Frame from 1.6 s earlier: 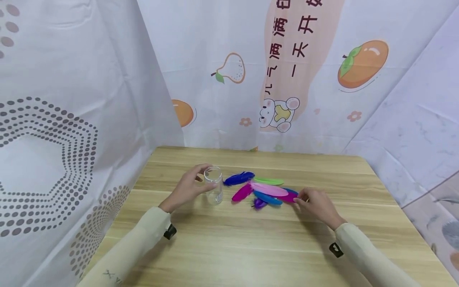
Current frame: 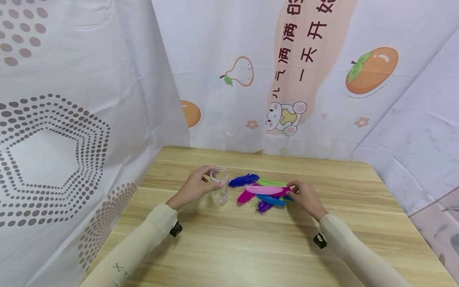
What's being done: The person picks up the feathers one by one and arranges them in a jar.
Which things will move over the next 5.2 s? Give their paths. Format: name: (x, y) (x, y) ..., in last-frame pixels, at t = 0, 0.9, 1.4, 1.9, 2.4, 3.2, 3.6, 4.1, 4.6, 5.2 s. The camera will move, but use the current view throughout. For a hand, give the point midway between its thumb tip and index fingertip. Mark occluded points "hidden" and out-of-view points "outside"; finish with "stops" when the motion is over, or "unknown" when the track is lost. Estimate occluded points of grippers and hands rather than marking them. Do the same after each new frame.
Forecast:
magenta feather: (280, 192) (285, 190) (285, 186) (288, 182) (289, 178) (281, 173) (274, 169) (265, 165) (258, 161) (248, 157)
right hand: (287, 191) (294, 193) (300, 188) (305, 182) (306, 177) (300, 170) (293, 168) (283, 163) (277, 157) (267, 152)

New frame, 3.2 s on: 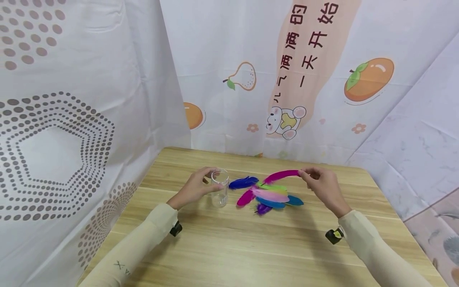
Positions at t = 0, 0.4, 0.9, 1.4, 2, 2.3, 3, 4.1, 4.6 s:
magenta feather: (280, 175) (274, 172) (265, 168) (258, 163) (249, 159) (243, 161) (228, 169) (220, 179) (222, 187)
right hand: (299, 173) (293, 171) (283, 166) (277, 160) (268, 155) (260, 156) (243, 163) (225, 173) (227, 171)

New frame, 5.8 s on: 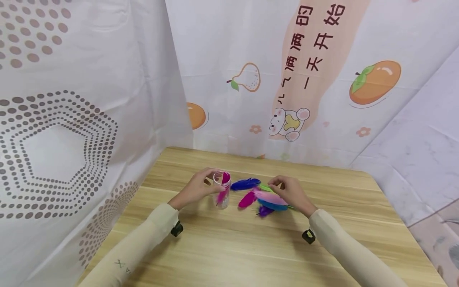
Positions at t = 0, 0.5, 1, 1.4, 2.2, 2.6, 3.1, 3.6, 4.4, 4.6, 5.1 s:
light pink feather: (270, 198) (270, 198) (270, 198) (270, 198) (272, 197) (273, 197) (276, 199) (278, 199) (281, 188) (281, 187) (278, 182)
right hand: (268, 187) (281, 196) (285, 201) (287, 202) (286, 204) (288, 202) (290, 201) (292, 199) (294, 187) (295, 185) (293, 181)

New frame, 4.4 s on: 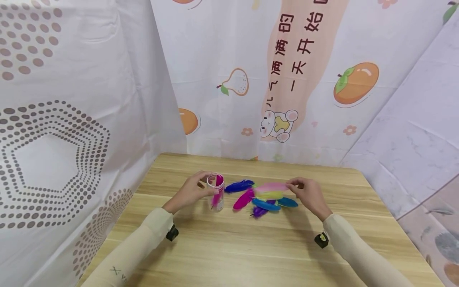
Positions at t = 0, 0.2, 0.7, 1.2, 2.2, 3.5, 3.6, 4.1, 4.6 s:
light pink feather: (272, 187) (272, 186) (268, 182) (265, 177) (255, 167) (228, 171) (227, 170) (224, 173) (218, 182)
right hand: (286, 187) (286, 184) (284, 180) (281, 176) (271, 163) (243, 165) (242, 165) (232, 167) (222, 173)

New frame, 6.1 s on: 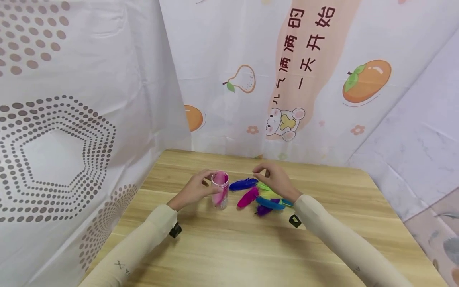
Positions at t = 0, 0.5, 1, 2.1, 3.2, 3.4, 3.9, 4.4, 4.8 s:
teal blue feather: (288, 203) (288, 203) (288, 203) (291, 202) (294, 195) (296, 194) (296, 191) (296, 186) (294, 182)
right hand: (252, 175) (277, 185) (291, 193) (298, 205) (304, 197) (306, 195) (309, 190) (310, 184) (309, 179)

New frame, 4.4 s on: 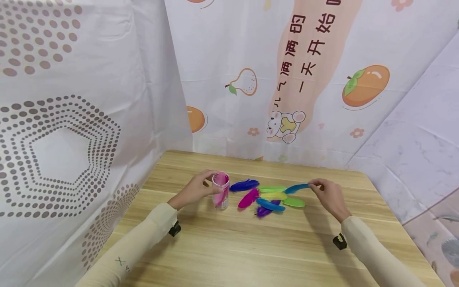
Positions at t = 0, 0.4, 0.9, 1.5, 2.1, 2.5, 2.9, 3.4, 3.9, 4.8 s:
teal blue feather: (296, 187) (294, 183) (294, 177) (291, 174) (286, 173) (282, 172) (277, 171) (269, 168) (263, 166) (250, 165)
right hand: (309, 186) (309, 181) (309, 175) (308, 172) (302, 171) (297, 170) (292, 168) (284, 166) (278, 163) (264, 161)

